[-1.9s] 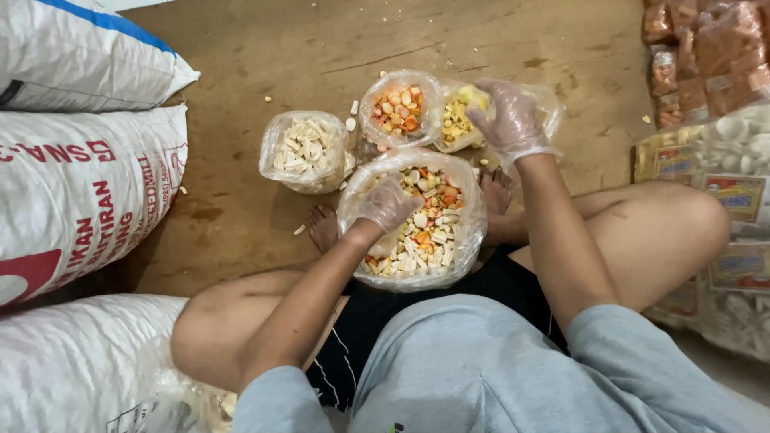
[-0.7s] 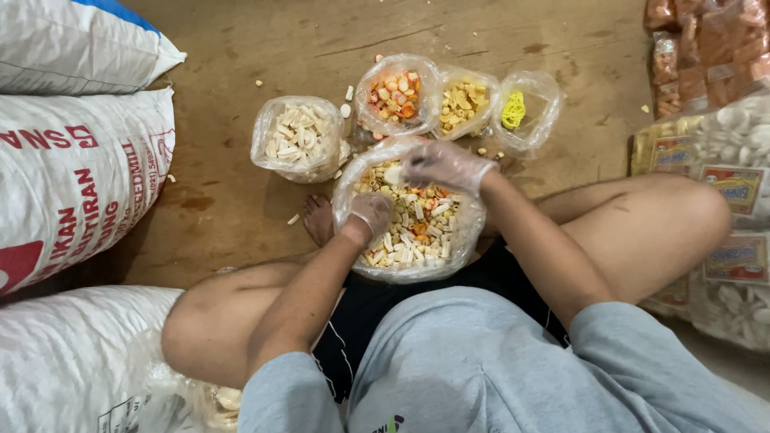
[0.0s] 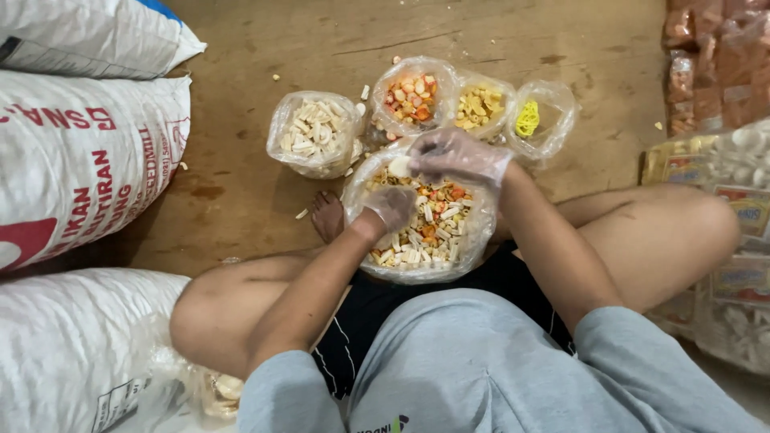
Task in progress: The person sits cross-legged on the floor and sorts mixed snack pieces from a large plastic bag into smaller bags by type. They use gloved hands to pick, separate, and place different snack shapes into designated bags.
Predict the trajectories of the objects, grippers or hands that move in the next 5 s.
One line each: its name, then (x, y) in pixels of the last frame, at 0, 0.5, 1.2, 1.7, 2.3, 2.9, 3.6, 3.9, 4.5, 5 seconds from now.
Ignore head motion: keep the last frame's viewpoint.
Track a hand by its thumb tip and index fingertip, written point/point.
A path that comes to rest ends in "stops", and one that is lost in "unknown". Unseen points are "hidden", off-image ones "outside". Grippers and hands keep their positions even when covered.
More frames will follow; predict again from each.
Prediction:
white oval cracker: (401, 166) (306, 125) hidden hidden hidden hidden hidden hidden hidden hidden
pale round cracker: hidden hidden hidden hidden hidden hidden hidden (408, 146) (307, 123) (307, 123)
left hand: (403, 211)/(395, 213) (427, 188)/(432, 170) (435, 150)/(431, 158) (403, 210)/(396, 211) (401, 218)/(403, 219) (403, 218)/(405, 217) (396, 218)/(400, 220) (401, 219)/(403, 222) (406, 216)/(406, 215) (409, 185)/(408, 171)
right hand: (411, 167)/(411, 166) (380, 114)/(373, 96) (430, 163)/(421, 146) (500, 96)/(497, 78) (430, 193)/(438, 188) (438, 194)/(445, 190) (424, 170)/(430, 170) (389, 157)/(383, 154) (366, 138)/(357, 137) (426, 178)/(428, 188)

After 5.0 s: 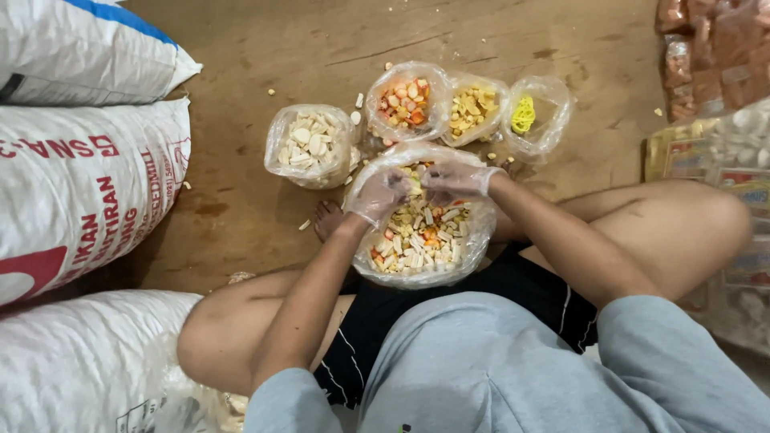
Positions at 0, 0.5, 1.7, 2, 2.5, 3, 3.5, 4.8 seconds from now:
pale yellow snack pieces: (411, 180) (417, 177) (432, 183) (431, 164) hidden hidden hidden hidden
left hand: (406, 189)/(405, 176) (414, 176)/(410, 166) (424, 185)/(425, 170) (428, 167)/(420, 151) (429, 227)/(434, 193) (414, 225)/(416, 228) (410, 226)/(411, 232) (356, 146)/(342, 130)
right hand: (422, 182)/(425, 192) (424, 167)/(422, 165) (441, 152)/(438, 140) (443, 163)/(439, 151) (482, 120)/(488, 95) (439, 176)/(429, 169) (425, 213)/(423, 200) (426, 205)/(440, 184)

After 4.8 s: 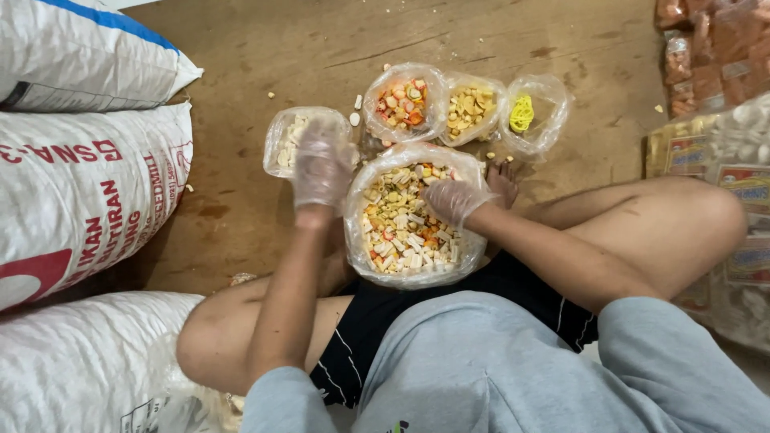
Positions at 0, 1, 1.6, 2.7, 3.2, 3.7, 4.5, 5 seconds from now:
left hand: (353, 150)/(339, 135) (417, 225)/(407, 223) (414, 170)/(415, 166) (412, 213)/(409, 213) (398, 224)/(399, 229) stops
right hand: (424, 207)/(438, 186) (426, 201)/(430, 201) (401, 181)/(394, 157) (434, 224)/(440, 229) (434, 216)/(442, 219) (429, 210)/(439, 211) (425, 208)/(437, 205) (422, 208)/(435, 202)

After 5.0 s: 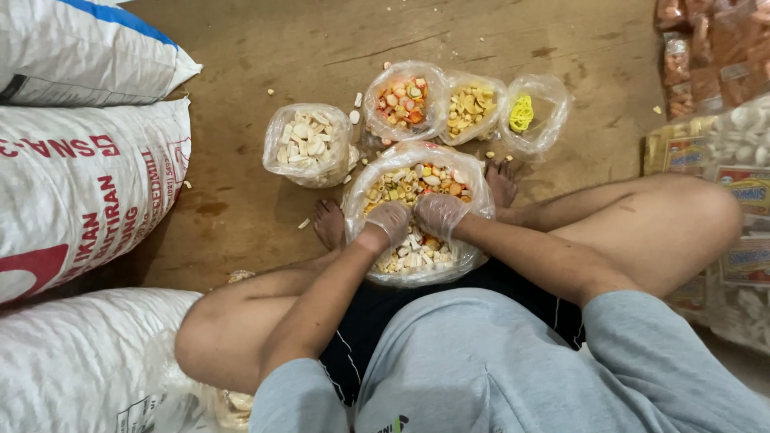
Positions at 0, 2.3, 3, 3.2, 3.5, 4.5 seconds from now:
left hand: (402, 225)/(403, 229) (449, 139)/(462, 141) (405, 169)/(397, 163) (413, 178)/(395, 163) (409, 171)/(398, 166) (385, 181)/(375, 170)
right hand: (423, 206)/(437, 201) (414, 223)/(413, 215) (412, 172)/(405, 156) (408, 172)/(405, 156) (405, 162)/(406, 155) (426, 209)/(420, 203)

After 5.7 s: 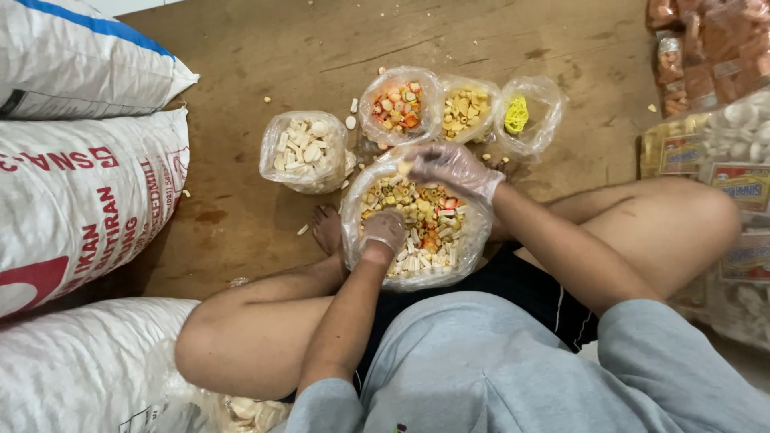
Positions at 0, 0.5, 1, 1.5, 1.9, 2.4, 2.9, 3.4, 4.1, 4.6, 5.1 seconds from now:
bunch of orange and red crackers: hidden hidden hidden hidden hidden hidden hidden (420, 195) (417, 136) (392, 111) hidden
left hand: (395, 221)/(395, 224) (400, 228)/(398, 230) (383, 173)/(377, 172) (310, 165)/(285, 163) (399, 210)/(402, 205) (411, 239)/(406, 233) (414, 241)/(412, 242) (416, 232)/(414, 230) (401, 192)/(406, 190) (409, 214)/(402, 208) (409, 230)/(409, 223)
right hand: (411, 170)/(407, 153) (413, 170)/(409, 162) (412, 175)/(408, 170) (415, 193)/(411, 183) (432, 211)/(436, 203) (425, 219)/(431, 210) (424, 219)/(436, 213) (418, 185)/(410, 177) (419, 124)/(415, 117) (413, 108)/(411, 102) (423, 224)/(430, 202)

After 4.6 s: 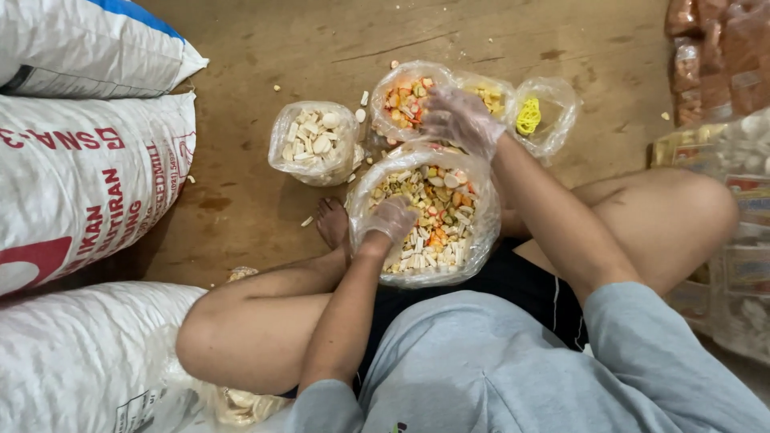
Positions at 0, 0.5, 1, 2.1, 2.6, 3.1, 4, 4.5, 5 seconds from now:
bunch of multicolored round crackers: hidden hidden hidden (432, 180) (430, 135) (405, 102) hidden hidden hidden
large yellow chip: hidden hidden hidden hidden hidden hidden (421, 208) (324, 151) (324, 137)
left hand: (417, 209)/(411, 202) (416, 226)/(416, 218) (419, 230)/(413, 220) (420, 231)/(411, 229) (414, 230)/(409, 230) (413, 236)/(409, 231) (420, 216)/(424, 197) (328, 148)/(319, 143) (333, 154)/(289, 130)
right hand: (428, 100)/(426, 95) (431, 220)/(438, 198) (429, 223)/(438, 203) (431, 172)/(417, 166) (433, 119)/(420, 120) (436, 97)/(421, 94) (435, 209)/(437, 210) (431, 206)/(435, 206) (427, 206)/(432, 204)

